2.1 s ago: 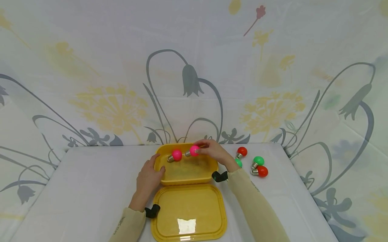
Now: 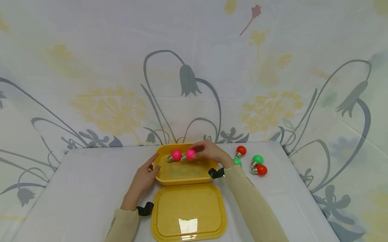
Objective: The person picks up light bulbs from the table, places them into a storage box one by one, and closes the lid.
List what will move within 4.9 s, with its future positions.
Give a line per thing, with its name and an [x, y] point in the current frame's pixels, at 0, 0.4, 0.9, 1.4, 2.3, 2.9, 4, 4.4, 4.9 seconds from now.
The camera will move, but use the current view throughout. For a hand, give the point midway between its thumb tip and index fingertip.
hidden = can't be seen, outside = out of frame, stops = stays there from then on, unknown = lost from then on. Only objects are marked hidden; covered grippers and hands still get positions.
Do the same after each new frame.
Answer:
pink light bulb: [189, 155] [190, 157] [190, 158] [194, 164] [193, 175] stops
right hand: [193, 153] [192, 155] [192, 155] [193, 153] [192, 147] [199, 145] [217, 147] [223, 149] [232, 152]

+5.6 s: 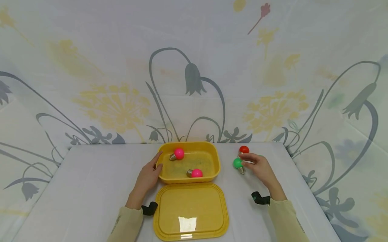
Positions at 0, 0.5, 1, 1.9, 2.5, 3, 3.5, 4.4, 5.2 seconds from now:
green light bulb: [239, 165] [239, 165] [239, 167] [238, 168] [239, 168] [239, 168] [238, 167] [235, 165] [230, 163]
right hand: [241, 159] [241, 160] [239, 163] [237, 165] [238, 165] [238, 165] [237, 165] [235, 163] [230, 162]

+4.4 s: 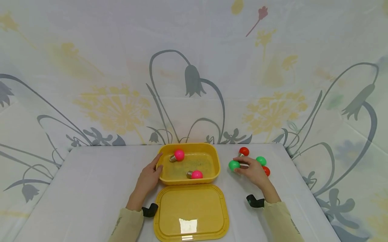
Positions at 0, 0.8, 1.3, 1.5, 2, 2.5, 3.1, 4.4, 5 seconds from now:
green light bulb: [235, 166] [230, 164] [226, 163] [225, 162] [220, 159] [214, 156] [206, 154] [197, 151] [194, 149]
right hand: [234, 164] [230, 163] [227, 161] [225, 160] [220, 157] [214, 155] [206, 153] [197, 149] [194, 147]

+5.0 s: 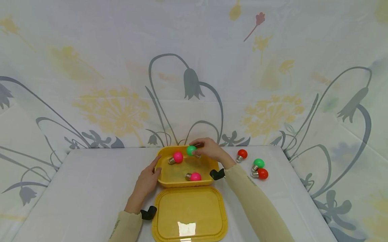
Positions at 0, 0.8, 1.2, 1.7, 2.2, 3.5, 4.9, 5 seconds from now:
green light bulb: [193, 151] [193, 153] [192, 155] [192, 158] [192, 159] [190, 163] [192, 160] [192, 160]

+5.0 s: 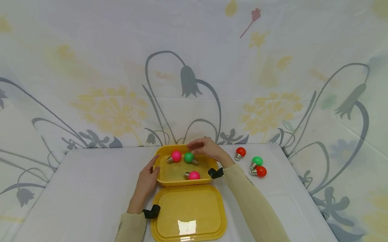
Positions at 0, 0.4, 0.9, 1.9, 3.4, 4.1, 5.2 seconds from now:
right hand: [191, 149] [195, 148] [200, 151] [216, 155] [248, 159] [263, 163] [259, 173]

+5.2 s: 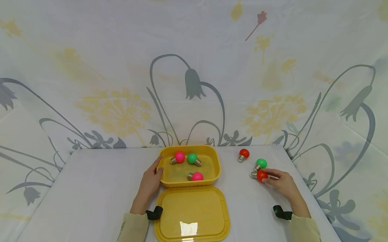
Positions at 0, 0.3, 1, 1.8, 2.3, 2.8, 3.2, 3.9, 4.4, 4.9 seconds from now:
red light bulb: [260, 176] [258, 177] [258, 177] [257, 176] [254, 177] [252, 176] [250, 175] [244, 172] [240, 169] [235, 164]
right hand: [263, 175] [260, 175] [260, 175] [259, 174] [256, 174] [254, 173] [252, 173] [246, 170] [242, 166] [238, 162]

